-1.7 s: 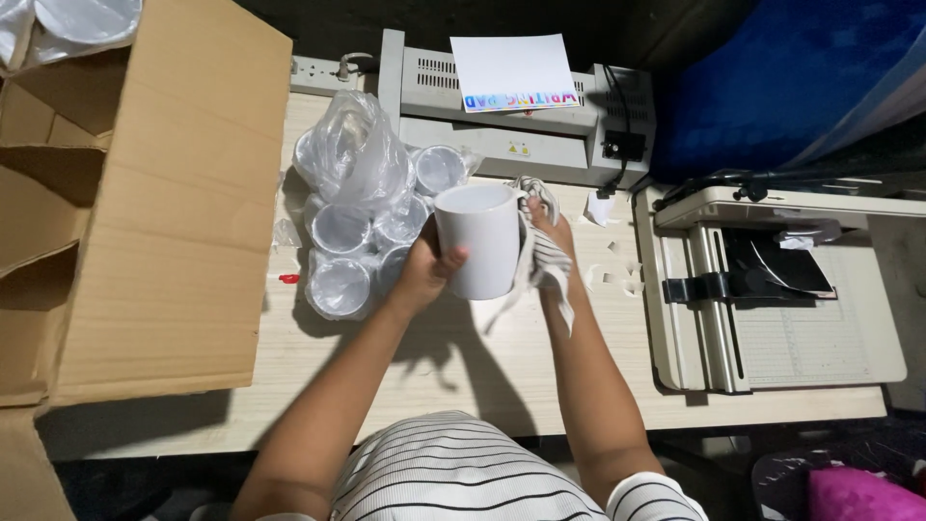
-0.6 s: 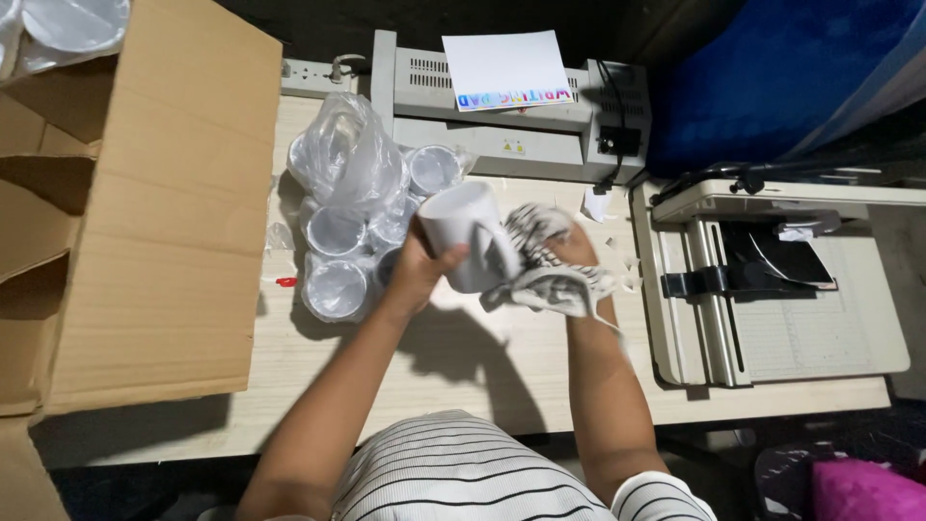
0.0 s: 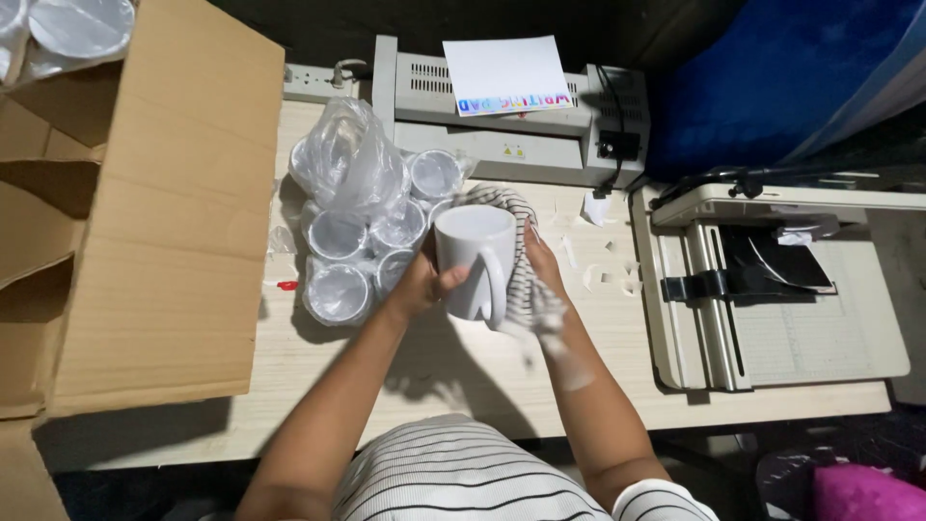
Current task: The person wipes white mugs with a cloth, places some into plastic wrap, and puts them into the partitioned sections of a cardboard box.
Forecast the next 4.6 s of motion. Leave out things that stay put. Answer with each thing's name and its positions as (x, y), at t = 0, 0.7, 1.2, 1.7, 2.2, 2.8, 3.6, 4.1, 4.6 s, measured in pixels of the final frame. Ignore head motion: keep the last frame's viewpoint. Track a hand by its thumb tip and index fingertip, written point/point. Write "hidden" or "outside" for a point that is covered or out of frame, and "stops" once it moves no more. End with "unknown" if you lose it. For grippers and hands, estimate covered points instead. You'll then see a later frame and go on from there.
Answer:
white ceramic mug: (476, 260) (496, 238) (517, 250) (490, 223) (474, 242) (493, 228) (489, 259) (478, 245) (460, 244)
striped cloth: (524, 268) (543, 272) (558, 287) (524, 229) (489, 244) (525, 229) (526, 292) (527, 265) (515, 254)
left hand: (463, 268)/(457, 209) (502, 280)/(458, 205) (497, 292)/(493, 218) (494, 250)/(481, 220) (473, 251)/(474, 228) (492, 233)/(477, 218) (459, 210)/(440, 210) (449, 214)/(453, 202) (408, 209)/(470, 211)
right hand: (525, 220)/(496, 222) (544, 215)/(516, 210) (551, 208)/(521, 202) (546, 236)/(548, 209) (484, 235)/(490, 211) (522, 255)/(538, 221) (534, 219)/(490, 222) (530, 220)/(496, 218) (525, 243)/(515, 241)

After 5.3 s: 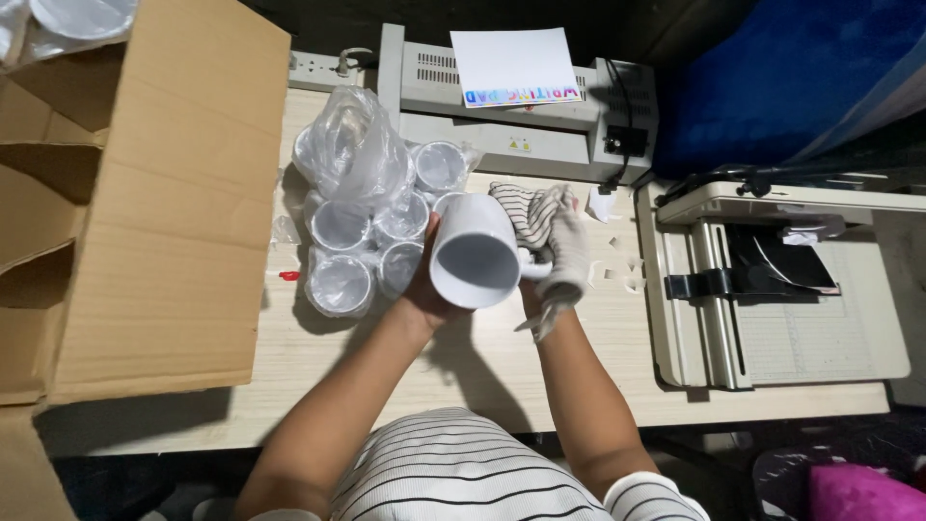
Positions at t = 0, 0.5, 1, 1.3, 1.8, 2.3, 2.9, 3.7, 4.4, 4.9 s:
white ceramic mug: (476, 252) (479, 248) (441, 230) (442, 228) (445, 230) (525, 183) (468, 198) (446, 219) (443, 207) (428, 201)
striped cloth: (547, 243) (544, 244) (495, 286) (496, 292) (487, 286) stops
clear plastic bag: (356, 148) (356, 148) (356, 148) (356, 148) (356, 148) (369, 140) (415, 163) (409, 190) (439, 236) (429, 229)
left hand: (432, 212)/(493, 222) (438, 200)/(496, 207) (383, 198)/(446, 200) (374, 202)/(436, 209) (380, 212)/(420, 213) (345, 149)/(337, 132) (409, 213)/(417, 179) (414, 260)/(402, 208) (427, 262)/(408, 226) (396, 220)/(379, 196)
right hand: (552, 209)/(538, 199) (537, 218)/(524, 221) (500, 268)/(515, 280) (495, 278)/(503, 273) (472, 244)/(465, 212) (512, 175)/(503, 163) (467, 174)/(483, 135) (472, 208)/(463, 195) (436, 186)/(458, 183) (429, 182)/(446, 178)

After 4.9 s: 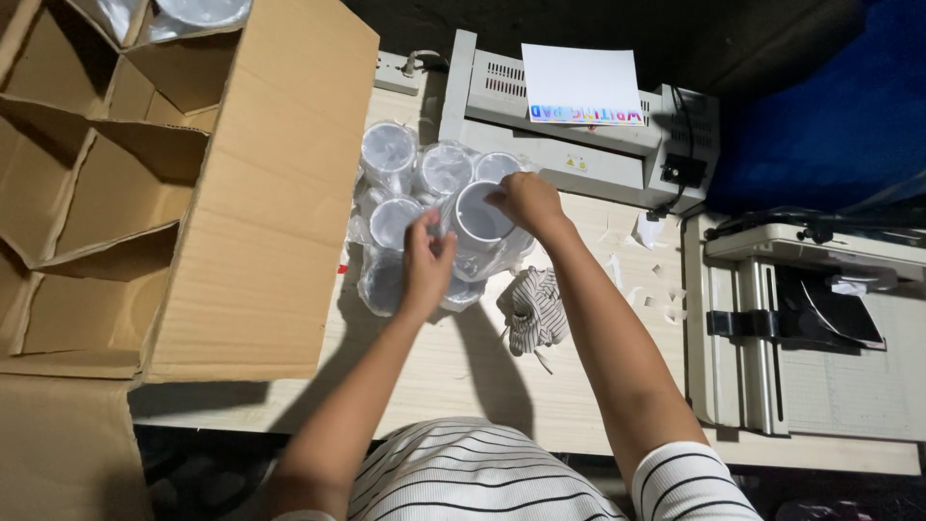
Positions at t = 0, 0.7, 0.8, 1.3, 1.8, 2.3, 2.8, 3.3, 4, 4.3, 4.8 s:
white ceramic mug: (483, 220) (480, 215) (476, 212) (483, 214) (488, 209) (501, 222) (493, 219) (505, 221) (503, 209) (501, 207) (511, 187)
clear plastic bag: (482, 249) (504, 218) (507, 213) (516, 209) (526, 211) (513, 232) (503, 234) (511, 241) (510, 234) (512, 233) (511, 217)
left hand: (452, 237)/(437, 211) (441, 187)/(441, 193) (445, 182)/(445, 190) (477, 201)/(481, 194) (505, 254)/(500, 226) (504, 240)/(498, 238) (503, 251)/(493, 226) (511, 248)/(491, 234) (510, 245)/(485, 234) (511, 246)/(486, 232) (497, 237)/(473, 215)
right hand: (487, 202)/(504, 199) (567, 194)/(565, 192) (575, 184)/(573, 184) (575, 179)/(573, 181) (593, 186)/(587, 186) (521, 194)/(513, 195) (497, 214)/(499, 210) (523, 196)/(532, 178) (509, 188)/(517, 182) (506, 189)/(519, 185) (530, 170)/(548, 164)

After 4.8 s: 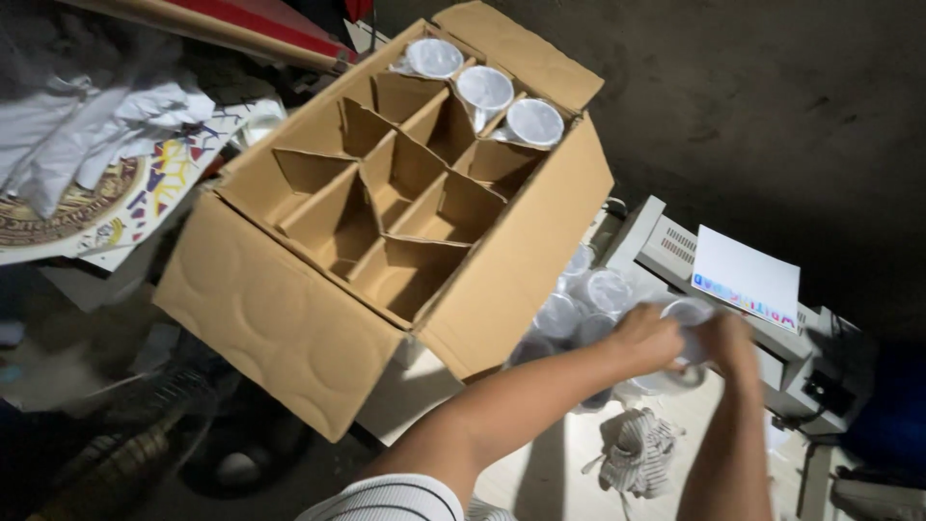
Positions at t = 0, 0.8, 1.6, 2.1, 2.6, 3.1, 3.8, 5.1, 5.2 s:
white ceramic mug: (683, 337) (413, 79) (380, 95) (375, 103) (373, 103) (368, 112) hidden hidden hidden
clear plastic bag: (673, 362) (400, 63) (370, 81) (370, 94) (371, 100) (374, 115) hidden hidden hidden
white mug in plastic wrap: (718, 392) (718, 392) (718, 392) (718, 392) (718, 392) (718, 392) (718, 392) (663, 392) (663, 391)
left hand: (677, 375)/(656, 348) (404, 85)/(417, 21) (348, 80)/(342, 60) (349, 86)/(346, 63) (340, 90)/(351, 76) (348, 110)/(338, 120) (684, 390)/(678, 388) (622, 372)/(622, 368) (614, 371)/(620, 363)
right hand: (691, 328)/(708, 330) (442, 60)/(424, 30) (377, 56)/(383, 52) (377, 83)/(389, 81) (381, 85)/(390, 85) (432, 159)/(437, 142) (715, 423)/(711, 417) (714, 405)/(711, 401) (709, 417)/(709, 417)

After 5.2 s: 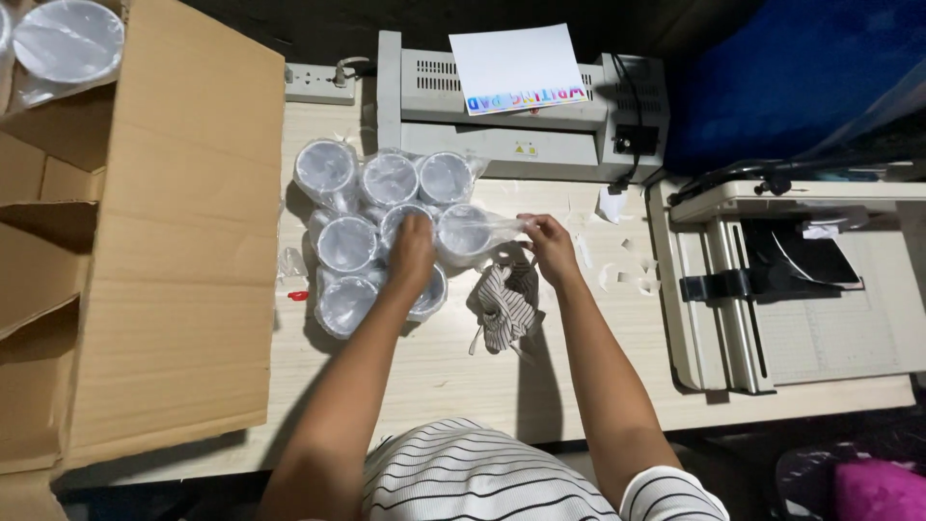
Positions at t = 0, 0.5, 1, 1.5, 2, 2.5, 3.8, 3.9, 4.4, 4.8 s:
white mug in plastic wrap: (464, 233) (466, 232) (460, 230) (464, 228) (468, 238) (497, 266) (402, 193) (393, 194) stops
left hand: (424, 237)/(427, 225) (461, 257)/(454, 228) (451, 261)/(455, 253) (458, 259)/(447, 257) (458, 256)/(439, 243) (453, 253)/(457, 235) (405, 266)/(394, 244) stops
right hand: (526, 225)/(526, 225) (512, 237)/(517, 218) (485, 260)/(479, 250) (494, 229)/(494, 216) (484, 227)/(485, 238) (523, 251)/(519, 253) (421, 163)/(428, 176) (410, 163)/(421, 180) (447, 230)/(458, 225) (435, 279)/(440, 284)

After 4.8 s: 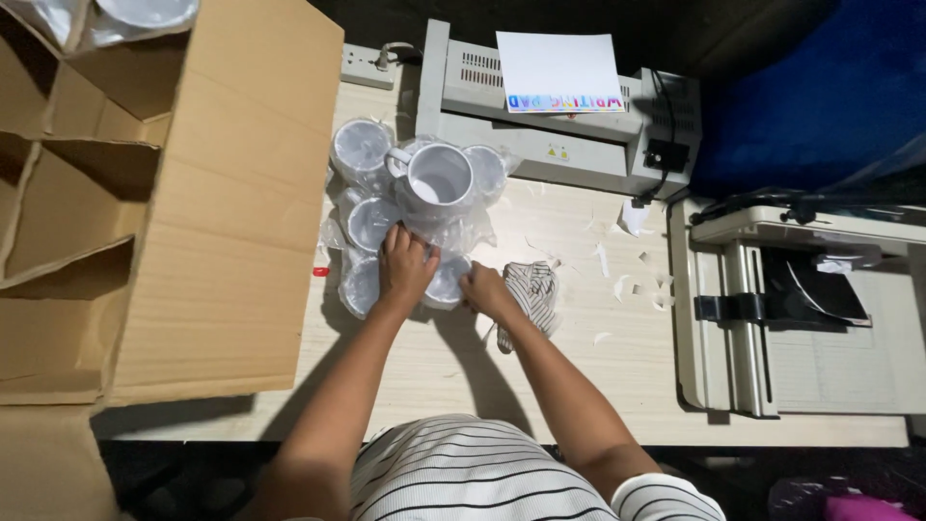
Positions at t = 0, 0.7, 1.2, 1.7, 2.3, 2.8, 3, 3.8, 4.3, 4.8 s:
white mug in plastic wrap: (447, 281) (511, 236) (485, 223) (473, 239) stops
white mug in plastic wrap: (362, 287) (362, 287) (362, 287) (362, 287) (378, 300) (485, 310) (554, 276) (533, 209) stops
left hand: (435, 251)/(422, 232) (435, 249)/(424, 237) (432, 246)/(422, 231) (402, 233)/(395, 232) (379, 236)/(372, 240) (377, 236)/(373, 245) (378, 236)/(373, 243) (378, 236)/(374, 241) (408, 229)/(381, 211) (420, 256)/(424, 243)
right hand: (460, 272)/(464, 279) (536, 236)/(535, 242) (509, 223)/(510, 235) (431, 276)/(429, 272) (394, 290)/(402, 302) (514, 313)/(513, 322) (578, 291)/(569, 299) (551, 217)/(544, 233) (478, 197)/(483, 164) (445, 240)/(441, 222)

